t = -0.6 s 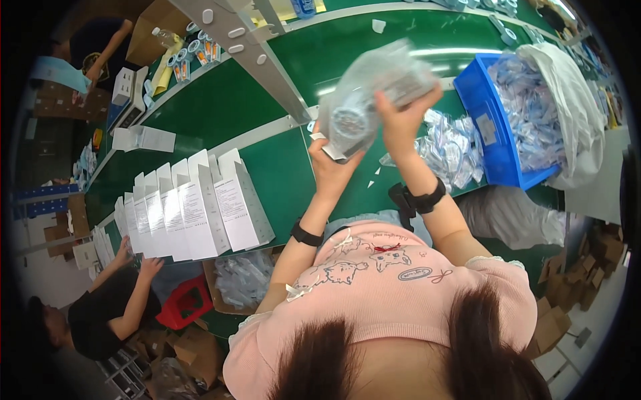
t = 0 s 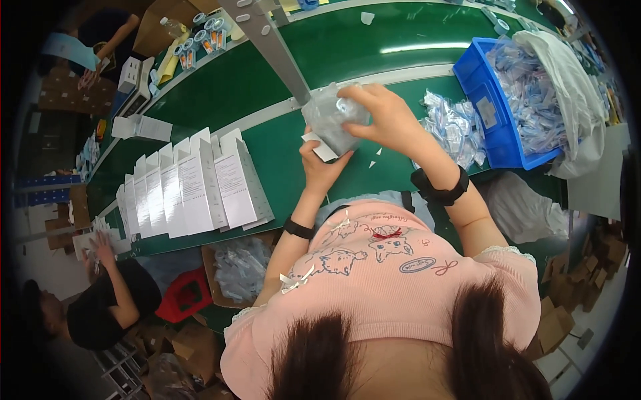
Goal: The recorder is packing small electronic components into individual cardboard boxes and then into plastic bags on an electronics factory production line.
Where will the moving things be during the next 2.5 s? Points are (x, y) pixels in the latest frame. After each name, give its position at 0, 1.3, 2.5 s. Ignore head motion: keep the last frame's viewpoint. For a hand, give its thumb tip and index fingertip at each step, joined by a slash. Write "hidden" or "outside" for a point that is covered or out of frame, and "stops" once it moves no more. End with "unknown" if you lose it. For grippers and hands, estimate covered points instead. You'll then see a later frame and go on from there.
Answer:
white cardboard box: (324, 146) (312, 127) hidden
light blue device in translucent plastic bag: (335, 114) (325, 136) hidden
left hand: (348, 150)/(313, 140) (313, 131)/(306, 133) (214, 66)/(208, 66)
right hand: (351, 122)/(344, 92) (332, 148)/(324, 133) (371, 147)/(371, 125)

